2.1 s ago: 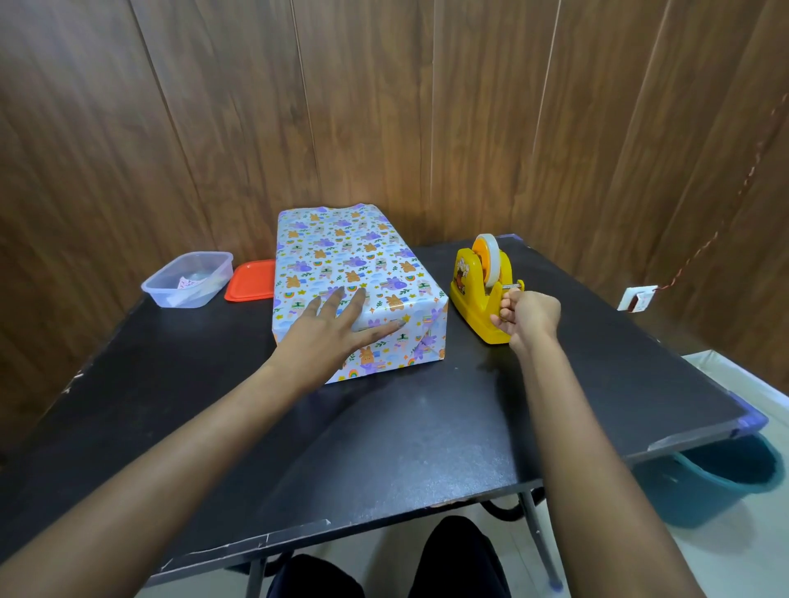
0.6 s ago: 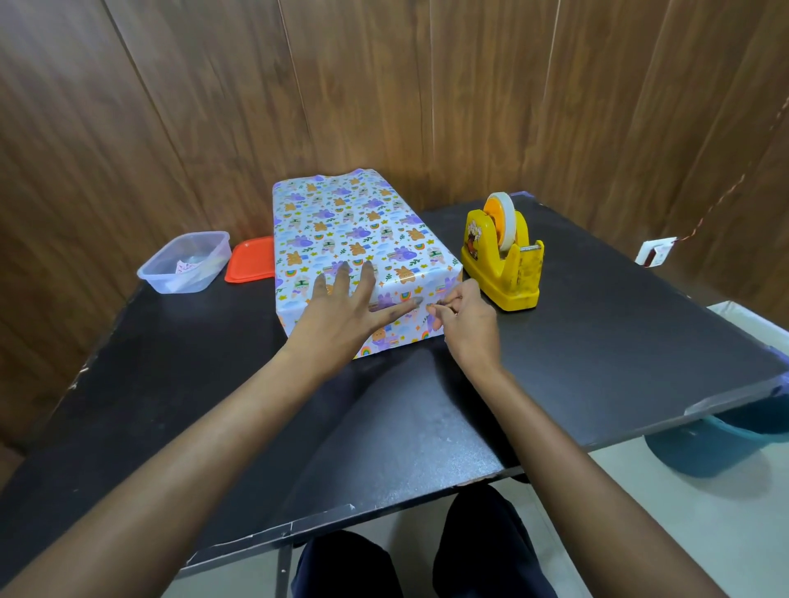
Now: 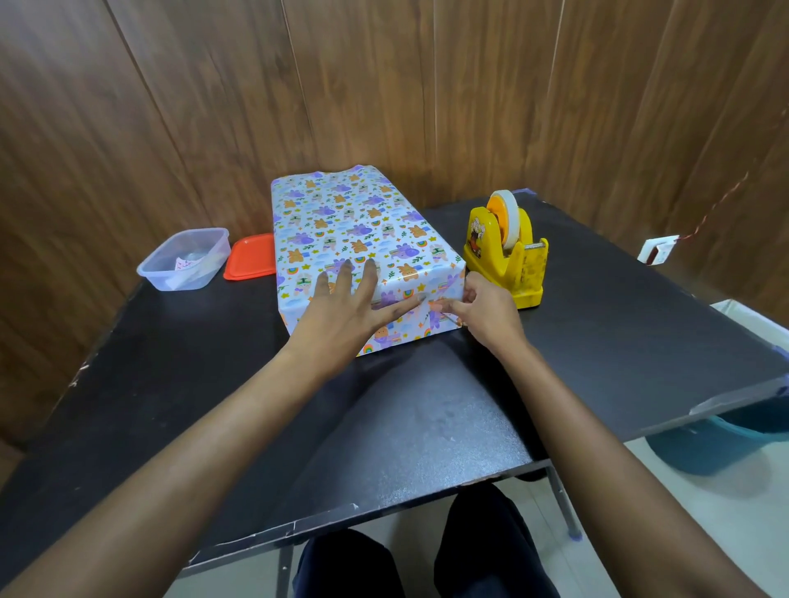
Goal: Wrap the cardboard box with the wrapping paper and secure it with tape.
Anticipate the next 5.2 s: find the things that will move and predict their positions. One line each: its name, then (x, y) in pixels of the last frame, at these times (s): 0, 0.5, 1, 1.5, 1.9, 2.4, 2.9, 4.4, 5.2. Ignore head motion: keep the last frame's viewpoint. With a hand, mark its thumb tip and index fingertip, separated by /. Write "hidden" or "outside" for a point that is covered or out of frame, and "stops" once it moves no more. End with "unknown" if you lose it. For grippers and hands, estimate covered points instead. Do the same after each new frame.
piece of clear tape: hidden hidden (536, 251) (516, 269) (380, 343) (323, 347) (324, 345) (323, 338) hidden
left hand: (344, 337)/(411, 289) (334, 344)/(408, 278) (332, 342)/(408, 275) (336, 344)/(408, 272) (334, 347)/(326, 281) (306, 328)/(331, 282) (320, 335)/(331, 282) (311, 324)/(331, 281) (305, 280)/(299, 253)
right hand: (428, 303)/(462, 305) (526, 232)/(530, 255) (536, 251)/(532, 267) (515, 268)/(511, 271) (383, 345)/(378, 349) (328, 345)/(324, 352) (324, 343)/(316, 342) (323, 331)/(344, 359) (374, 281)/(390, 310)

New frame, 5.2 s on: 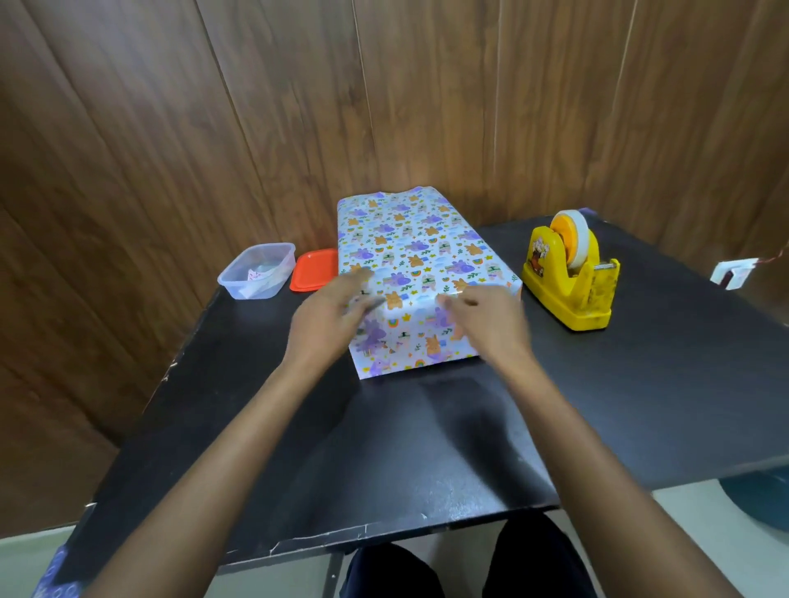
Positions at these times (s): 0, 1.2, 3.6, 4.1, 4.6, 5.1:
cardboard box in patterned wrapping paper: (417, 271) (444, 322) (426, 264) (434, 264) stops
left hand: (377, 293)/(371, 268) (394, 308)/(364, 304) (372, 237)/(399, 246) (416, 165)/(423, 185) (393, 211)/(411, 213) (415, 199)/(397, 197)
right hand: (441, 296)/(457, 325) (496, 264)/(507, 279) (483, 179)/(458, 223) (420, 211)/(440, 241) (450, 202)/(440, 206) (442, 228)/(428, 210)

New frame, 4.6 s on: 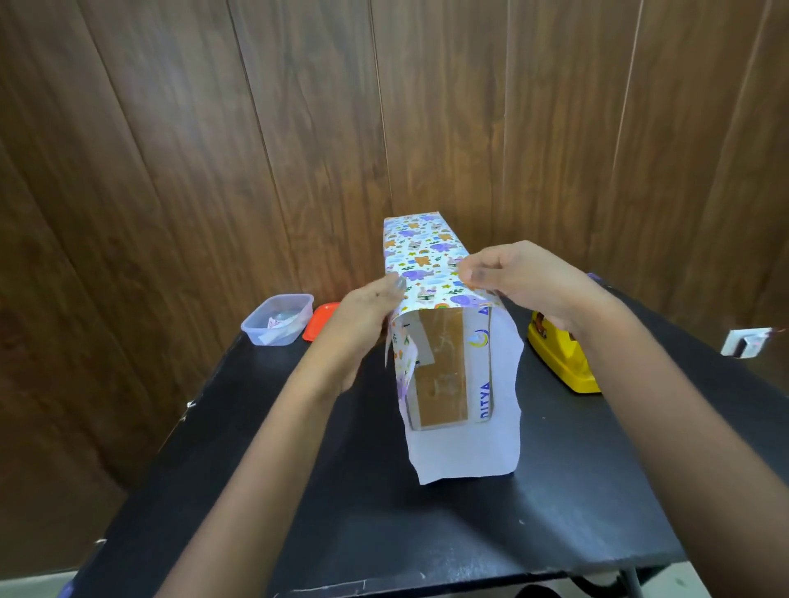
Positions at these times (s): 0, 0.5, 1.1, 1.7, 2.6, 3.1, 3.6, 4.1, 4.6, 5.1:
left hand: (405, 279)/(421, 279) (424, 269)/(410, 264) (410, 336)/(351, 289) (379, 352)/(379, 298) (388, 307)/(381, 287) (430, 313)/(436, 257) (417, 308)/(433, 248) (417, 308)/(445, 248) (422, 314)/(464, 260) (423, 308)/(485, 277)
right hand: (455, 272)/(447, 274) (447, 294)/(437, 276) (432, 269)/(456, 296) (430, 291)/(416, 272) (455, 300)/(423, 266) (471, 307)/(430, 265) (447, 306)/(431, 256) (470, 309)/(438, 254) (465, 304)/(444, 267) (479, 308)/(453, 255)

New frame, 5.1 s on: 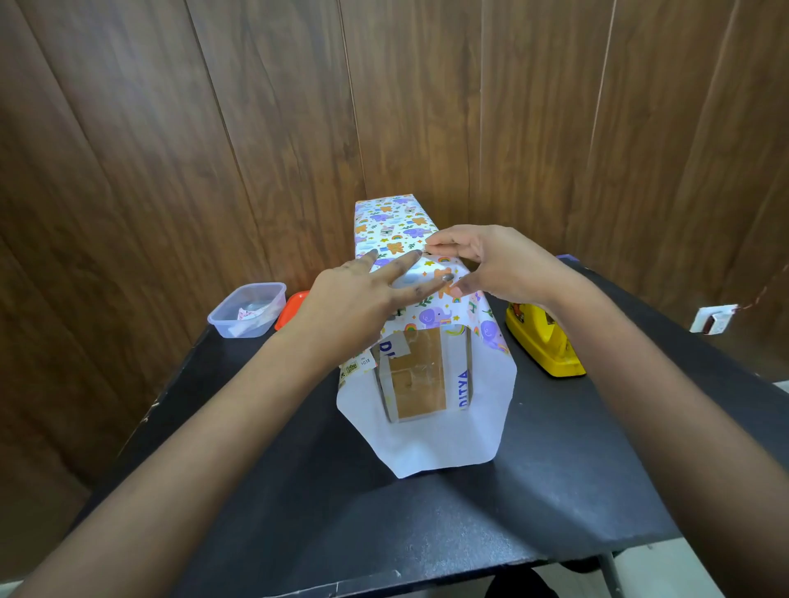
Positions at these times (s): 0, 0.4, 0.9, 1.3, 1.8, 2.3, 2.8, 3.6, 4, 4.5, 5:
piece of clear tape: hidden hidden hidden (578, 316) (580, 319) (577, 320) (578, 318) (565, 304) (422, 350) (412, 331) (411, 329)
left hand: (394, 296)/(458, 263) (390, 299)/(455, 266) (385, 300)/(453, 269) (374, 317)/(444, 266) (394, 303)/(451, 273) (387, 306)/(450, 267) (393, 301)/(451, 269) (393, 302)/(456, 270) (402, 301)/(461, 264) (400, 302)/(459, 266) (391, 312)/(448, 268)
right hand: (454, 295)/(426, 239) (555, 250)/(554, 246) (566, 304)/(574, 310) (575, 321)/(570, 326) (581, 317)/(575, 326) (578, 321)/(569, 320) (580, 326)/(572, 320) (567, 300)/(563, 301) (425, 353)/(420, 333) (413, 329)/(418, 335) (409, 325)/(409, 354)

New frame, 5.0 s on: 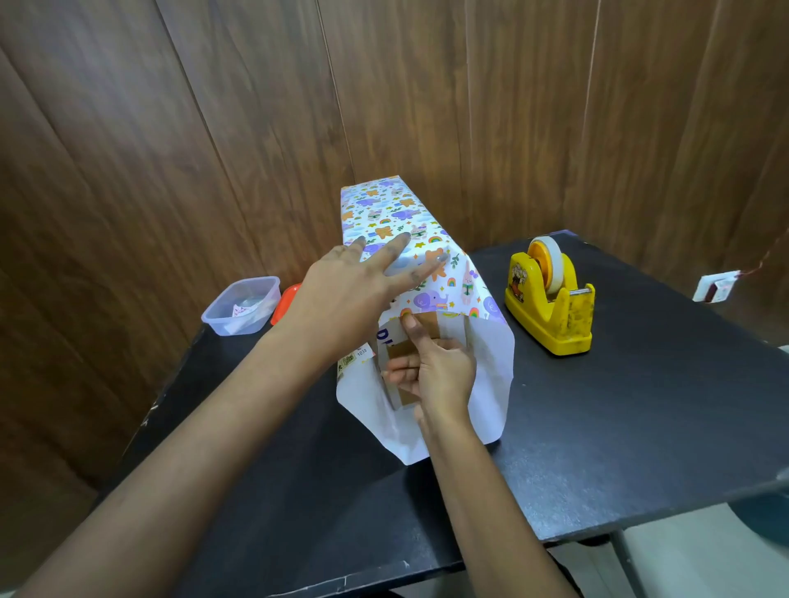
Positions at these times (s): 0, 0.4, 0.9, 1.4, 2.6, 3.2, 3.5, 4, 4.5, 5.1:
cardboard box in patterned wrapping paper: (413, 290) (412, 290) (402, 296) (386, 299) stops
left hand: (384, 300)/(439, 250) (391, 312)/(422, 247) (381, 226)/(373, 242) (360, 250)/(349, 232) (348, 372)/(367, 374) (383, 271)/(378, 232) (370, 278)/(381, 230) (420, 361)/(354, 249) (324, 363)/(336, 322) (440, 321)/(439, 308)
right hand: (403, 312)/(405, 342) (411, 327)/(412, 358) (497, 311)/(488, 337) (460, 337)/(460, 365) (398, 241)/(380, 241) (413, 272)/(389, 248) (418, 277)/(391, 245) (406, 249)/(396, 251) (397, 254)/(391, 255) (410, 251)/(394, 253)

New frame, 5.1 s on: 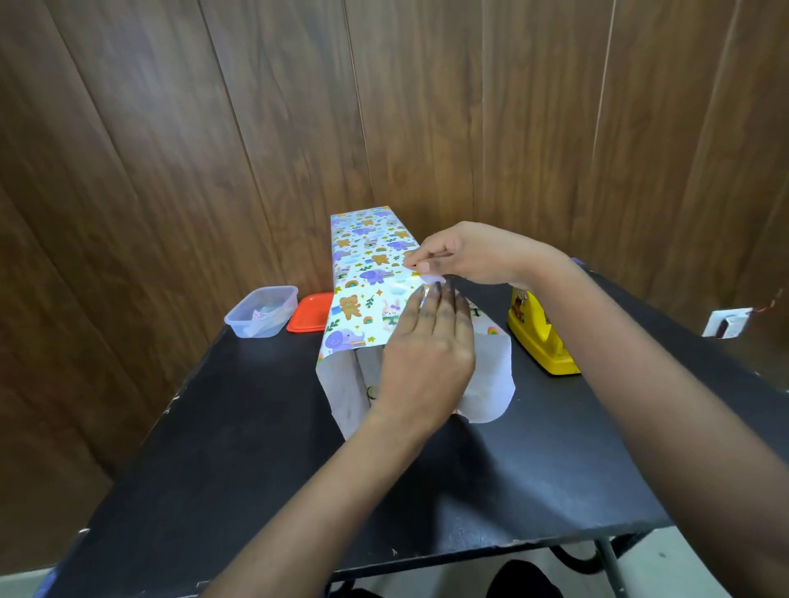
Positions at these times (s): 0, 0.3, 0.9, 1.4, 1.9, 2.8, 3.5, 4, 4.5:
piece of clear tape: hidden hidden hidden hidden hidden hidden (577, 318) (570, 330) (402, 362)
left hand: (439, 330)/(440, 320) (457, 314)/(456, 324) (373, 305)/(371, 249) (381, 315)/(420, 252) (380, 312)/(433, 275) (393, 316)/(447, 276) (389, 317)/(447, 287) (389, 314)/(447, 274) (391, 316)/(447, 277)
right hand: (416, 267)/(403, 269) (414, 267)/(403, 267) (406, 305)/(374, 259) (428, 316)/(394, 222) (427, 318)/(413, 227) (561, 302)/(577, 302) (578, 319)/(574, 326) (568, 332)/(565, 336) (405, 364)/(394, 364)

